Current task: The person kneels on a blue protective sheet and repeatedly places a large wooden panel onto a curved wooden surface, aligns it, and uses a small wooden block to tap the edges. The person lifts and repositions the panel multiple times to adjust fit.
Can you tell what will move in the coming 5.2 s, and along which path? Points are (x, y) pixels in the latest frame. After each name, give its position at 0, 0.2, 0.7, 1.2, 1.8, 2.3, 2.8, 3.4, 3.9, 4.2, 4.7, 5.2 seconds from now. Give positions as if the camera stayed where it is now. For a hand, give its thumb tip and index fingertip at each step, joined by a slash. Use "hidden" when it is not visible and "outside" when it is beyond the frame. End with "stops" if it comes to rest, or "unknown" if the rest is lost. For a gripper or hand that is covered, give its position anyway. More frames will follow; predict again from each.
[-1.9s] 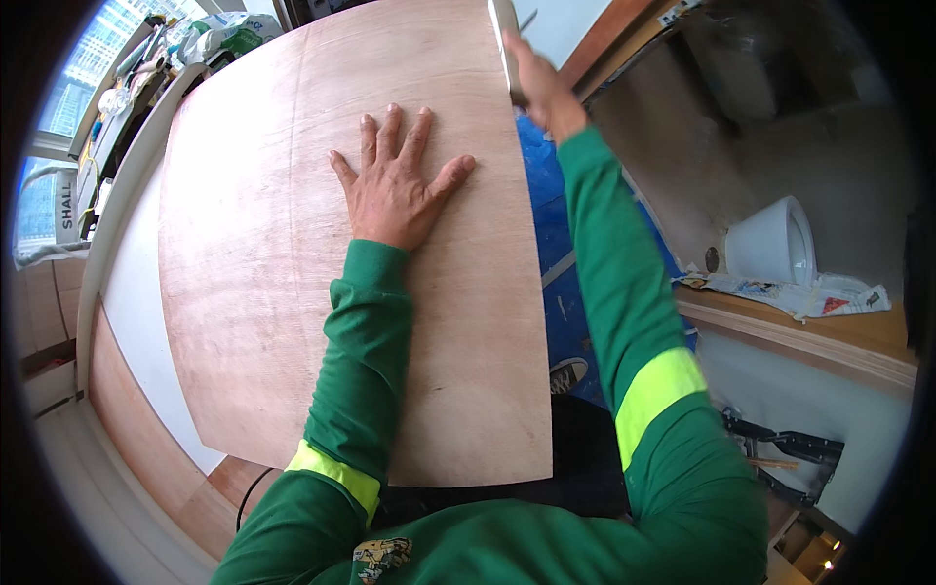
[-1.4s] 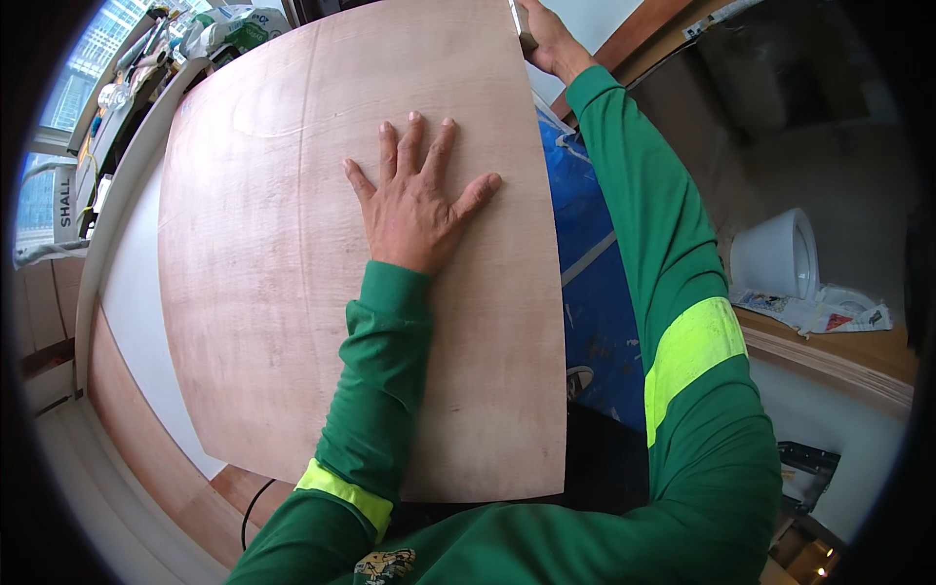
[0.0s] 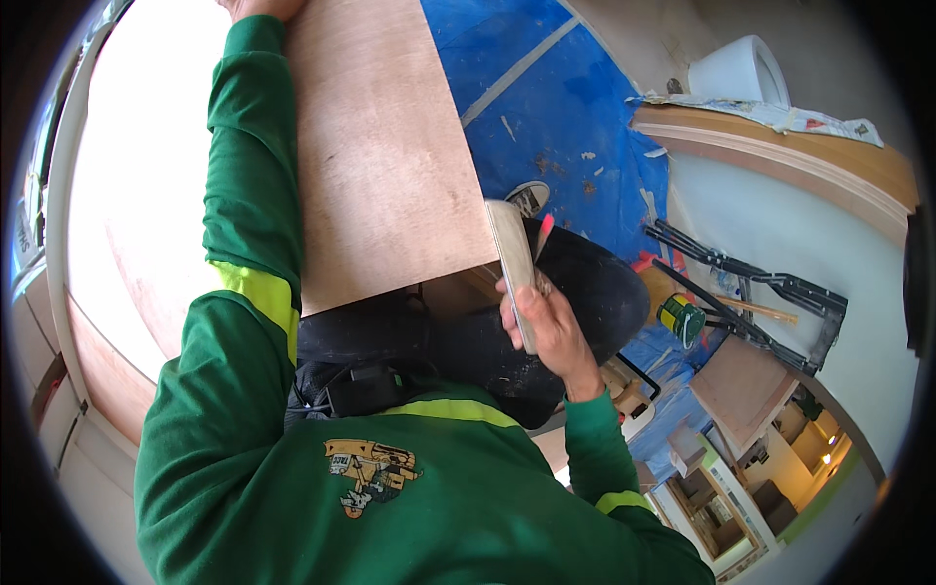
large plywood panel: (256, 95) (242, 66) (231, 51) (234, 54) (254, 82) (244, 73) (242, 55) (238, 62) (254, 78) (245, 72) (242, 116) (242, 116)
small wooden hand plane: (515, 273) (479, 175) outside outside (444, 106) (534, 267) (458, 49) outside (479, 187) (507, 302) (631, 320) (600, 289)
left hand: outside outside outside outside outside outside outside outside outside outside (597, 311)/(619, 209) (651, 354)/(628, 320)
right hand: (522, 285)/(501, 289) (495, 177)/(469, 182) outside unknown

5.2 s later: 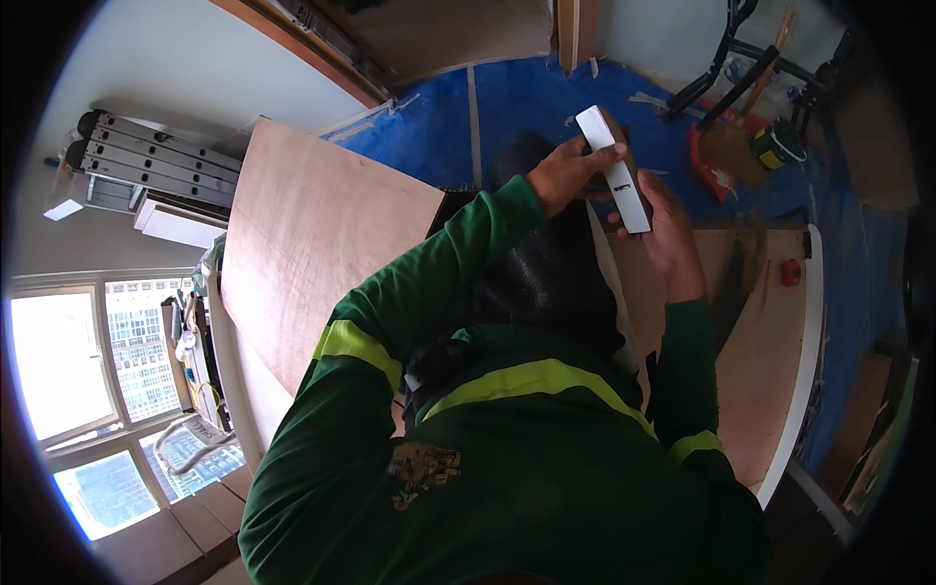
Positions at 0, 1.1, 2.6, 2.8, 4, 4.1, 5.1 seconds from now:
large plywood panel: (314, 234) (314, 234) (314, 234) (326, 265) (224, 400) (226, 403) (302, 386)
small wooden hand plane: (614, 170) (609, 151) (695, 339) hidden hidden hidden hidden
left hand: (621, 141)/(614, 152) (630, 128)/(627, 132) (301, 398)/(323, 396) (341, 437)/(340, 457) (296, 500)/(295, 473) (302, 508)/(301, 489) (400, 520)/(401, 514)
right hand: (649, 167)/(626, 175) (651, 174)/(647, 162) (704, 332)/(715, 326) (574, 183)/(586, 180) (320, 446)/(295, 412) (319, 418)/(298, 381) (362, 310)/(370, 314)

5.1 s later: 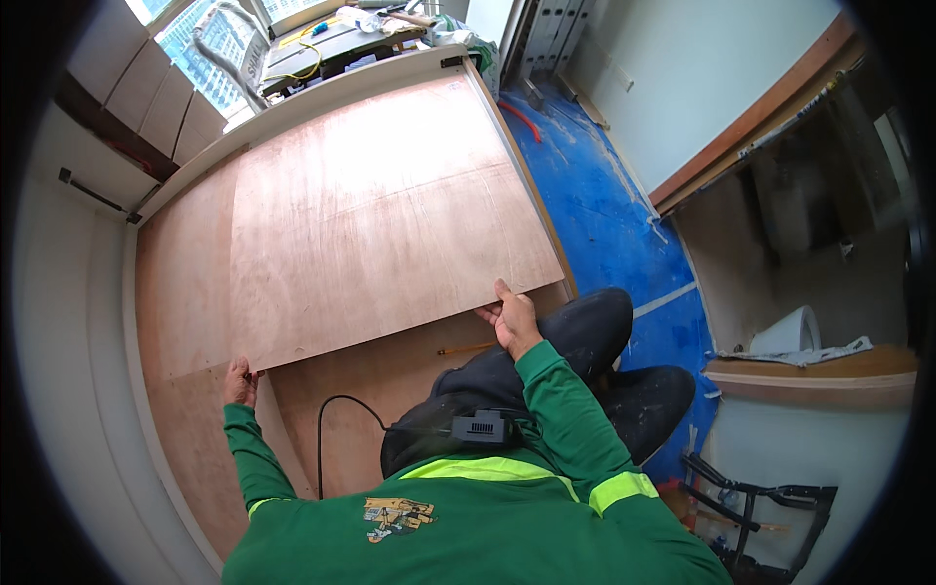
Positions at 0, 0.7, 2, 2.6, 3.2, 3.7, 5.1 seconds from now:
large plywood panel: (377, 212) (391, 197) (379, 205) (383, 197) (375, 227) (383, 228) (396, 226)
left hand: (240, 354)/(244, 349) (255, 327)/(247, 326) (245, 324)/(242, 332) (259, 326)/(246, 329) (270, 335)/(247, 331) (281, 336)/(252, 329) (285, 338)/(241, 335)
right hand: (496, 276)/(488, 279) (493, 256)/(482, 264) (473, 289)/(487, 270) (476, 275)/(489, 269) (485, 276)/(499, 270) (482, 277)/(500, 271) (529, 294)/(549, 259)

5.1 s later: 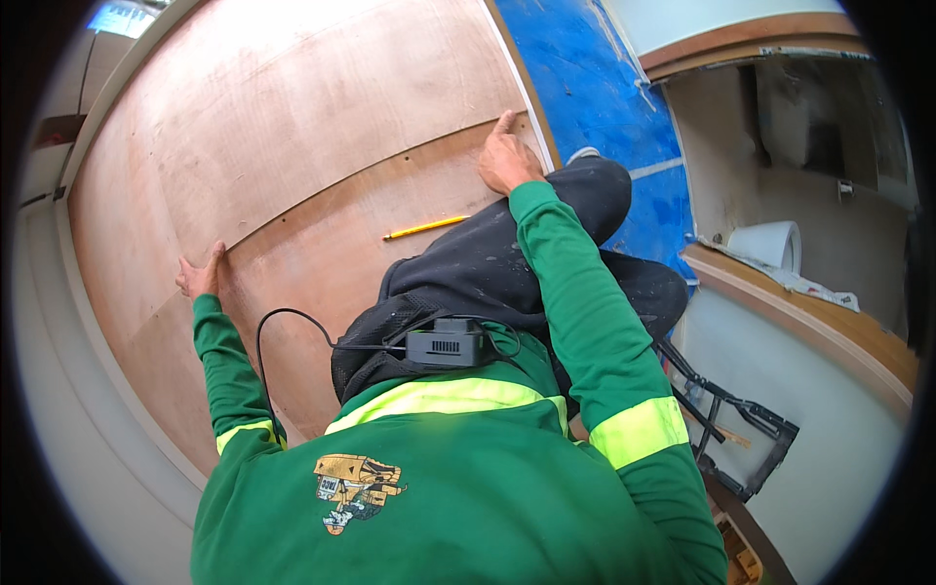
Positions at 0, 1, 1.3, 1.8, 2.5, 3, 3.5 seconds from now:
left hand: (219, 249)/(176, 262) (179, 254)/(198, 256) (179, 249)/(199, 254) (218, 255)/(181, 242) (190, 231)/(197, 248) (186, 227)/(184, 256) (181, 234)/(177, 263)
right hand: (492, 155)/(518, 112) (527, 140)/(537, 102) (508, 126)/(520, 94) (450, 157)/(471, 115) (442, 167)/(465, 144) (428, 165)/(448, 143) (427, 152)/(449, 139)

